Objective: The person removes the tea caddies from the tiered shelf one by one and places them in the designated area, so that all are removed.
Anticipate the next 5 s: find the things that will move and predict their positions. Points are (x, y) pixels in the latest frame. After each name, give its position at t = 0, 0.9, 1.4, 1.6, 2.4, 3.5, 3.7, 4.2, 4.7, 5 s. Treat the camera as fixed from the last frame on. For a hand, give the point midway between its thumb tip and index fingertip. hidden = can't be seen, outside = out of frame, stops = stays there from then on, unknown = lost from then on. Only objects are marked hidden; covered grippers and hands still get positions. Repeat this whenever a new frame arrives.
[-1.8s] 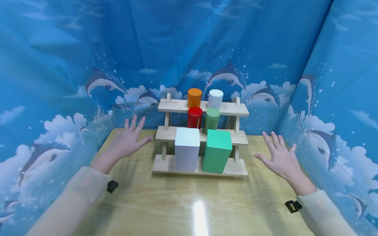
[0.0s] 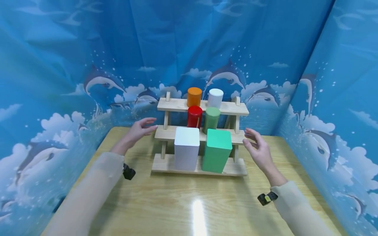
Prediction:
green rectangular tea caddy: (217, 151) (217, 151) (217, 151) (217, 151) (217, 152) (218, 160) (216, 164) (209, 172) (196, 180) (189, 180)
left hand: (156, 122) (155, 129) (157, 130) stops
right hand: (245, 134) (230, 139) (227, 140) (226, 141) (225, 144) (227, 157) (225, 161) (217, 170) (203, 179) (196, 180)

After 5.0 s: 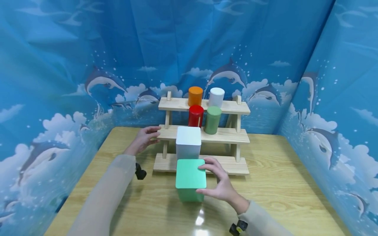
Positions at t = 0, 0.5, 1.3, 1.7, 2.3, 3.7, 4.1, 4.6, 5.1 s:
green rectangular tea caddy: (191, 179) (180, 179) (164, 178) (159, 178) (156, 182) stops
right hand: (198, 180) (186, 180) (171, 179) (166, 179) (163, 181) (185, 170) (197, 161) (206, 151) (207, 141)

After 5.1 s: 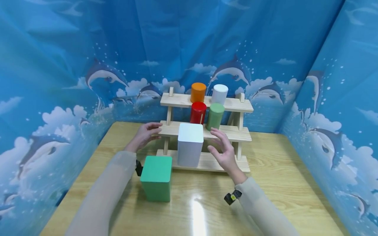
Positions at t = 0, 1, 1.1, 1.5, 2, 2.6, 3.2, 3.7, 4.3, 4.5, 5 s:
white rectangular tea caddy: (190, 144) (190, 144) (190, 144) (190, 144) (190, 144) (189, 145) (187, 147) (189, 149) (190, 156) (191, 159) (190, 168)
right hand: (210, 140) (198, 136) (198, 136) (196, 135) (194, 138) (193, 138) (191, 142) (192, 147) (193, 156) (195, 160) (195, 169)

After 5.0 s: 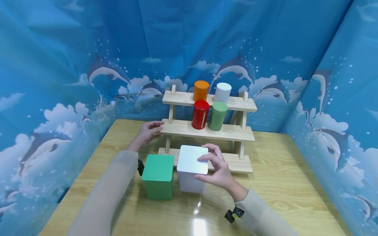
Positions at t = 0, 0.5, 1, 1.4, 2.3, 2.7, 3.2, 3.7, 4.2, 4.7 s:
white rectangular tea caddy: (192, 168) (190, 174) stops
right hand: (197, 169) (194, 174) (192, 177) (193, 177) (203, 169) (212, 162) (219, 151) (223, 140) (224, 124) (222, 115)

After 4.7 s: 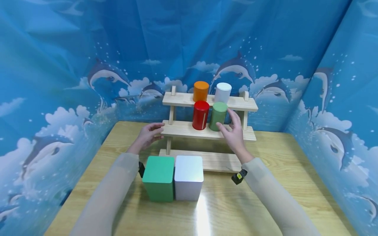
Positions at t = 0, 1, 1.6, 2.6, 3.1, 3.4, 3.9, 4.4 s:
pale green cylindrical tea caddy: (219, 117) (218, 116) (219, 117) (219, 122) (219, 127) (219, 131) (217, 143) (218, 152)
right hand: (222, 116) (218, 112) (217, 113) (220, 120) (220, 126) (222, 130) (221, 141) (222, 151)

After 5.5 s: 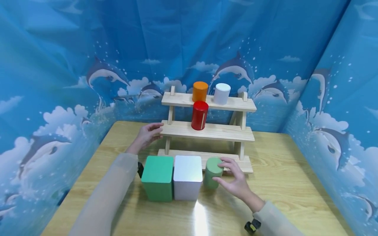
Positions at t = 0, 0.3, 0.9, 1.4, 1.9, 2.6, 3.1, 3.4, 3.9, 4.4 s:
pale green cylindrical tea caddy: (213, 172) (210, 179) stops
right hand: (217, 174) (213, 180) (212, 182) (212, 181) (217, 176) (224, 164) (224, 155) (223, 149) (221, 140) (218, 129)

